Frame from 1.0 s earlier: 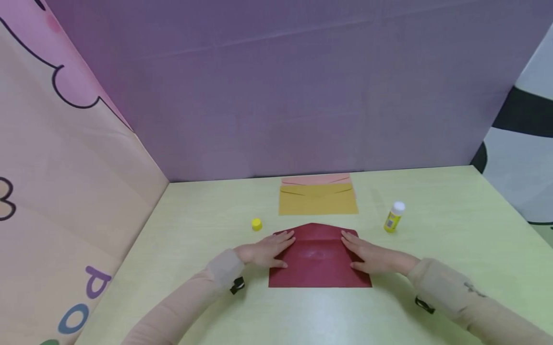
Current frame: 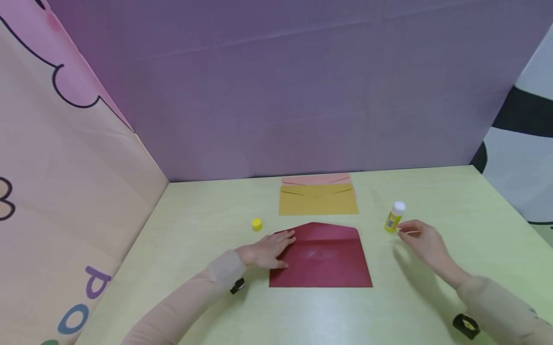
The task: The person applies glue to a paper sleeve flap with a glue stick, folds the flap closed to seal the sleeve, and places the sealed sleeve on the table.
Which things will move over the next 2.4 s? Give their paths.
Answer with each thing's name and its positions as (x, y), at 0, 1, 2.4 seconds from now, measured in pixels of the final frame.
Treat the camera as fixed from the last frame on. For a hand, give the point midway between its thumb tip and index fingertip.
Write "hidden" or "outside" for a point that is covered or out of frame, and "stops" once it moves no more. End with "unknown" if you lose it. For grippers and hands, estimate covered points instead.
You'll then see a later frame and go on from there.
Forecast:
right hand: (400, 230) (395, 217) unknown

